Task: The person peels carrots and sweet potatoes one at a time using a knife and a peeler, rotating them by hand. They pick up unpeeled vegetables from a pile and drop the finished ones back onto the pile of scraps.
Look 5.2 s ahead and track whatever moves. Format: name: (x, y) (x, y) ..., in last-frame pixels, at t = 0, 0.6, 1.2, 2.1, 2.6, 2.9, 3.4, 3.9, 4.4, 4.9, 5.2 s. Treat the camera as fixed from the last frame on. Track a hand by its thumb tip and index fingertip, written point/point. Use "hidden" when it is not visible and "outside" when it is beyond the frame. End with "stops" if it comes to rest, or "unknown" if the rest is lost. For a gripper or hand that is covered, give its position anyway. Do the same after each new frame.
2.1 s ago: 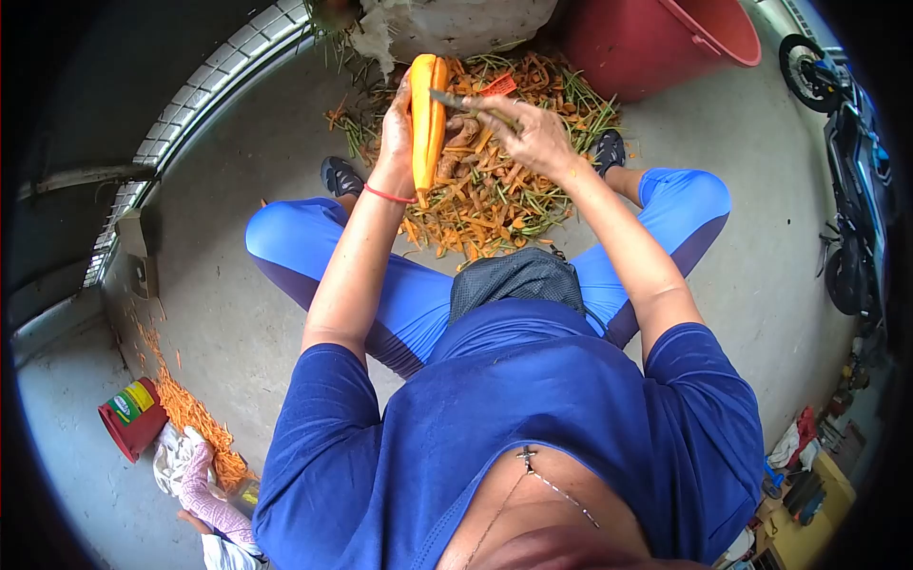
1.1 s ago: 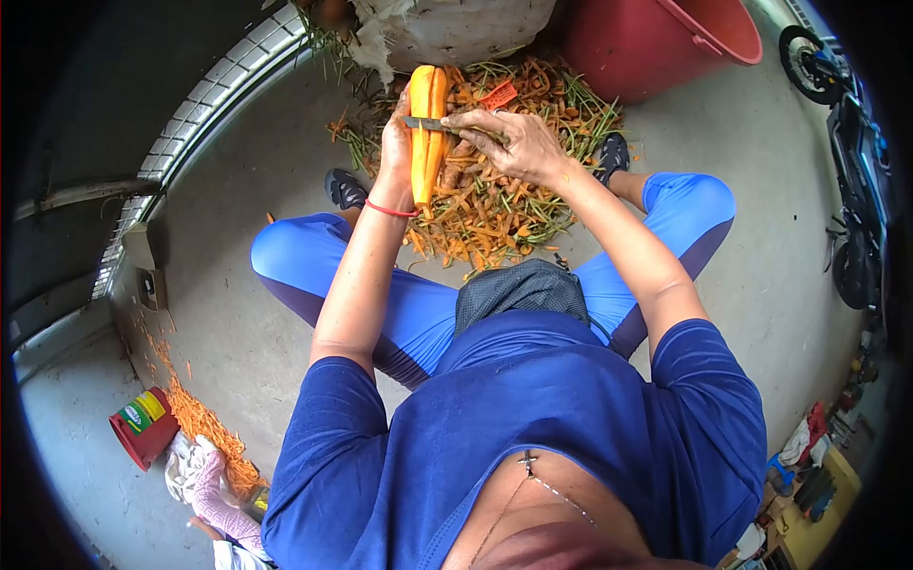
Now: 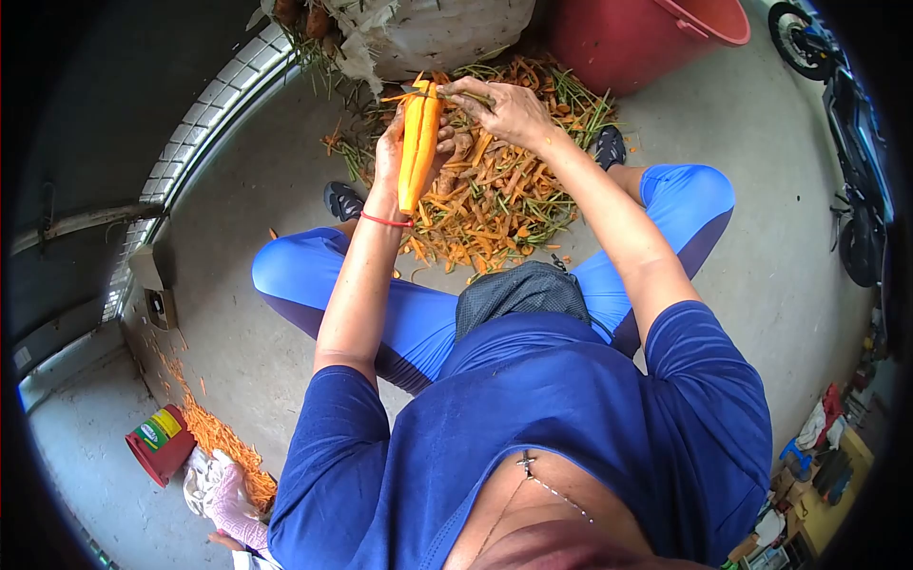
peeled split carrot: (418, 145) (497, 117) outside hidden hidden hidden hidden hidden hidden hidden hidden
green-handled knife: (461, 95) (541, 53) outside (524, 72) (553, 97) (543, 108) (538, 117) (534, 118) (536, 99) (533, 123) (521, 132)
orange plastic peeler: (483, 100) (483, 100) (483, 100) (491, 75) (527, 95) (511, 108) (504, 118) (500, 122) (506, 101) (504, 129) (494, 140)
long carrot with green stalks: hidden hidden (453, 149) (458, 120) (467, 142) (468, 149) (467, 149) (459, 156) (468, 152) (458, 142) (456, 162)
left hand: (399, 106)/(440, 109) (487, 108)/(468, 84) (442, 179)/(434, 182) (470, 126)/(442, 114) (441, 160)/(441, 156) (437, 170)/(422, 166) (472, 170)/(465, 173) (447, 186)/(429, 164) (454, 188)/(430, 162) (438, 136)/(446, 155) (460, 178)/(443, 163)
right hand: (453, 104)/(447, 89) (509, 81)/(524, 87) outside (501, 76)/(515, 77) (544, 96)/(552, 93) (529, 111)/(532, 113) (523, 120)/(526, 124) (519, 122)/(524, 127) (520, 101)/(524, 108) (518, 126)/(517, 133) (506, 135)/(507, 143)

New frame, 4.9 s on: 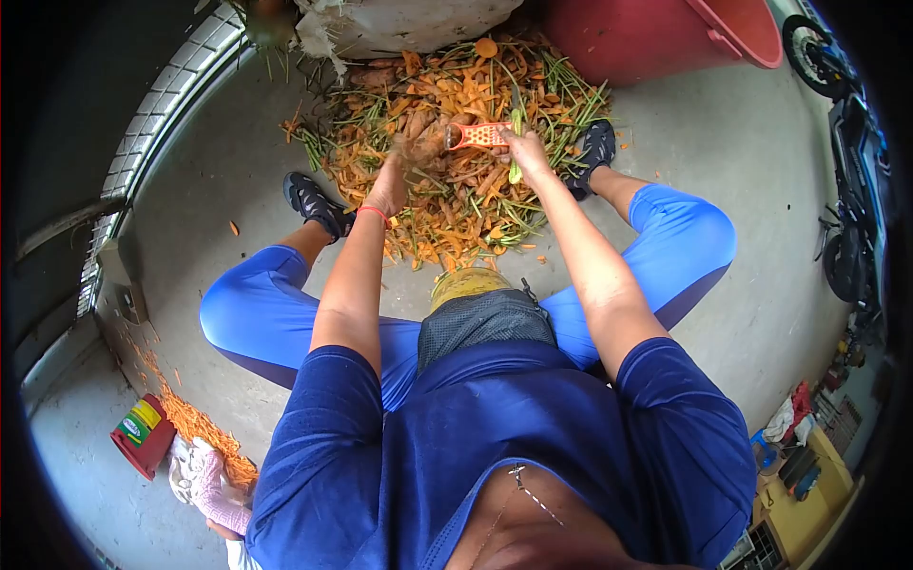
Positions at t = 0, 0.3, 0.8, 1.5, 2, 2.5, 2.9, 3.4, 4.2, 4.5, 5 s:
green-handled knife: (516, 121) (501, 130) (503, 128) (498, 130) (500, 128) (528, 96) outside outside outside outside outside
orange plastic peeler: (481, 135) (468, 145) (470, 143) (464, 143) (467, 144) (487, 101) (463, 14) (397, 40) outside (415, 41) outside
long carrot with green stalks: (427, 142) (424, 162) (424, 152) (426, 122) (434, 127) (416, 116) (389, 60) (372, 69) (385, 47) (382, 63) (353, 35)
left hand: (403, 137)/(413, 152) (428, 182)/(410, 160) (405, 166)/(395, 156) (410, 152)/(405, 137) (409, 143)/(402, 113) (407, 153)/(386, 128) (390, 108)/(363, 75) (375, 85)/(358, 58) (373, 85)/(344, 65) (386, 85)/(354, 70) (348, 88)/(322, 73)
right hand: (498, 125)/(496, 131) (484, 133)/(484, 141) (483, 135)/(486, 140) (479, 137)/(482, 145) (484, 136)/(486, 137) (502, 97)/(501, 98) (493, 3)/(495, 7) (420, 23)/(436, 34) outside (442, 25)/(458, 38) outside

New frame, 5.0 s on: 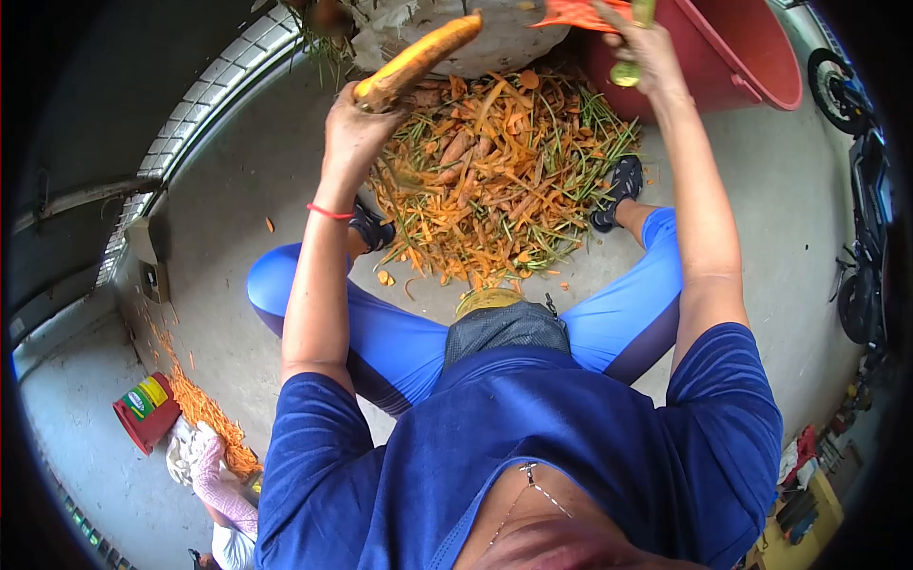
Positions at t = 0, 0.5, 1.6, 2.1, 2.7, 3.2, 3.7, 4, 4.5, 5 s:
green-handled knife: (641, 14) (527, 30) (670, 19) (534, 26) (676, 20) (603, 9) (593, 3) (579, 7) (556, 24) (647, 15)
orange plastic peeler: (578, 13) (465, 74) (619, 15) (474, 65) (618, 9) (536, 26) (528, 7) (510, 29) (500, 61) (585, 11)
long carrot with green stalks: (417, 61) (434, 93) (432, 52) (440, 89) (438, 41) (452, 46) (463, 43) (459, 61) (469, 62) (448, 51)
left hand: (408, 109)/(384, 92) (447, 117)/(424, 91) (418, 104)/(410, 84) (456, 124)/(450, 91) (419, 110)/(413, 74) (433, 122)/(428, 86) (455, 111)/(461, 84) (469, 102)/(451, 81) (456, 108)/(440, 88) (423, 106)/(406, 86)
right hand: (599, 12)/(604, 24) (477, 53)/(495, 67) (626, 12)/(637, 28) (490, 53)/(499, 59) (635, 2)/(637, 17) (559, 17)/(568, 28) (561, 3)/outside (536, 19)/(535, 21) (511, 48)/(520, 53) outside/(608, 9)

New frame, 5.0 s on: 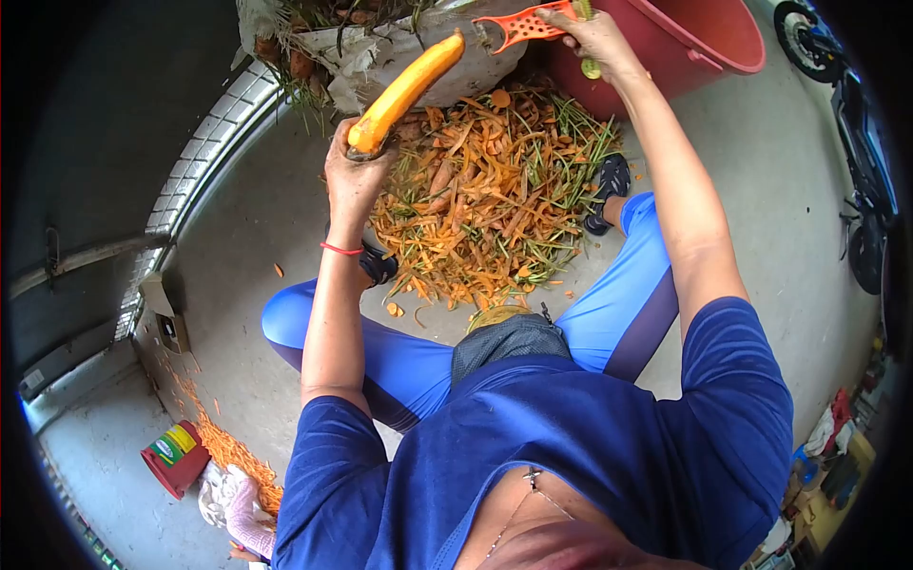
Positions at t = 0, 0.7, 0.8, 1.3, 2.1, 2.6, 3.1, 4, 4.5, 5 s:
green-handled knife: (583, 14) (512, 50) (559, 36) (525, 18) (500, 50) (523, 22) (603, 24) (550, 31) (561, 13) (539, 21)
orange plastic peeler: (525, 26) (461, 92) (507, 64) (462, 28) (451, 97) (465, 64) (563, 42) (500, 58) (497, 30) (483, 29)
long carrot with green stalks: (407, 91) (423, 119) (426, 114) (424, 87) (419, 127) (405, 111) (400, 97) (426, 109) (417, 98) (422, 86)
left hand: (393, 146)/(375, 130) (420, 167)/(417, 141) (412, 165)/(405, 135) (422, 143)/(427, 129) (437, 156)/(428, 141) (405, 156)/(387, 140) (386, 153)/(382, 141) (407, 149)/(405, 135) (400, 159)/(373, 130) (392, 150)/(416, 124)
right hand: (539, 8)/(547, 18) (475, 77)/(490, 86) (521, 52)/(540, 65) (490, 19)/(481, 21) (463, 83)/(474, 85) (477, 49)/(498, 55) (573, 36)/(587, 46) (514, 50)/(523, 55) (518, 14)/(532, 29) (504, 12)/(495, 11)

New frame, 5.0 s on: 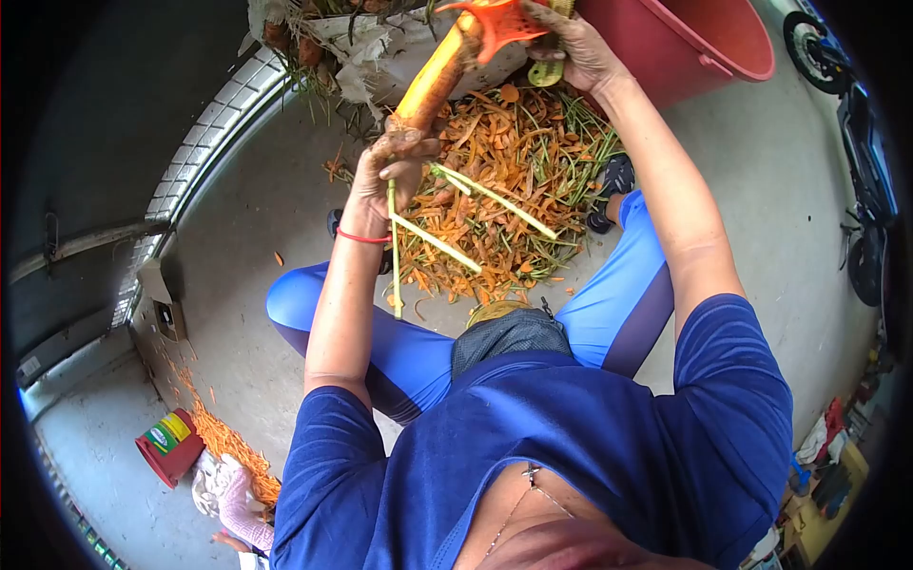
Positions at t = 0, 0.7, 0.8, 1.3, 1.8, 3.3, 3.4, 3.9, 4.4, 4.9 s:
green-handled knife: (555, 17) (555, 26) (525, 38) (600, 16) (558, 13) (500, 43) (499, 43) (570, 20) (577, 21) (500, 41)
orange plastic peeler: (499, 23) (492, 57) (466, 78) (552, 30) (496, 44) (457, 92) (456, 94) (500, 37) (514, 28) (456, 88)
long carrot with green stalks: (435, 76) (438, 74) (445, 71) (436, 91) (427, 93) (443, 84) (442, 84) (431, 79) (445, 88) (440, 77)
left hand: (403, 138)/(427, 114) (439, 133)/(422, 117) (439, 137)/(424, 119) (417, 148)/(404, 129) (415, 146)/(395, 122) (437, 155)/(430, 135) (440, 159)/(434, 135) (408, 152)/(421, 147) (432, 164)/(435, 153) (383, 116)/(432, 144)
right hand: (522, 7)/(512, 5) (513, 39)/(509, 39) (485, 60)/(487, 65) (566, 15)/(570, 16) (513, 29)/(518, 38) (464, 71)/(471, 71) (462, 73)/(473, 70) (517, 15)/(530, 29) (536, 8)/(543, 14) (464, 73)/(466, 70)

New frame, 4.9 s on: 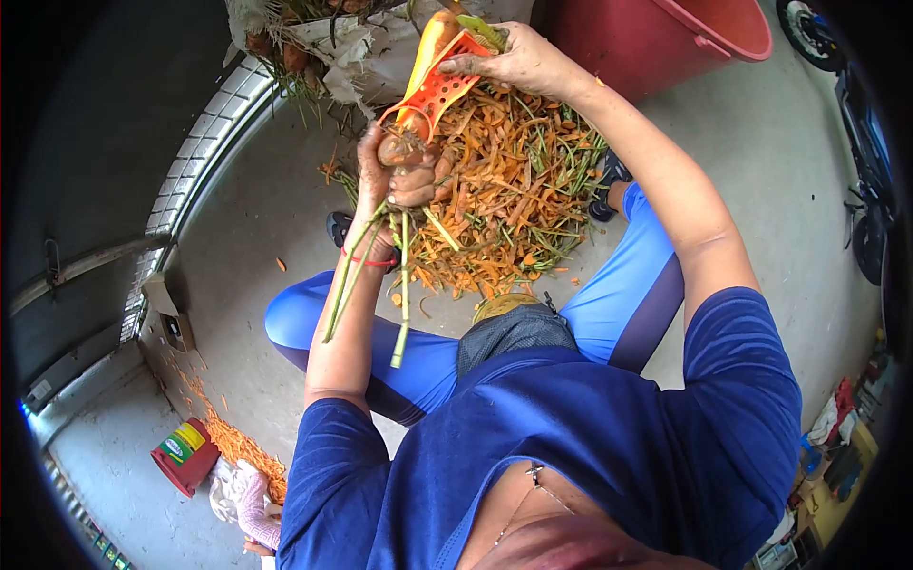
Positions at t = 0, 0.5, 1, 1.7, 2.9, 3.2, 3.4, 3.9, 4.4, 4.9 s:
green-handled knife: (484, 33) (512, 22) outside outside (537, 32) (585, 4) (571, 37) (503, 116) (512, 169) (544, 152)
orange plastic peeler: (441, 85) (474, 66) (494, 31) (529, 12) (489, 53) (525, 12) (516, 50) (474, 162) stops
long carrot with green stalks: (424, 76) (429, 106) (431, 111) (424, 105) (405, 104) (418, 103) (430, 132) (412, 134) (436, 132) (466, 151)
left hand: (367, 121)/(420, 145) (395, 142)/(425, 164) (395, 154)/(416, 175) (395, 161)/(400, 157) (403, 156)/(392, 152) (385, 161)/(360, 131) (398, 166)/(373, 136) (388, 161)/(366, 154) (396, 164)/(385, 156) (393, 138)/(319, 107)
right hand: (448, 69)/(451, 66) (477, 53)/(489, 53) (507, 14)/(508, 18) outside/(562, 0) (506, 44)/(521, 50) (554, 5)/outside (536, 47)/(550, 50) (485, 115)/(493, 134) (501, 168)/(509, 179) (518, 171)/(504, 157)

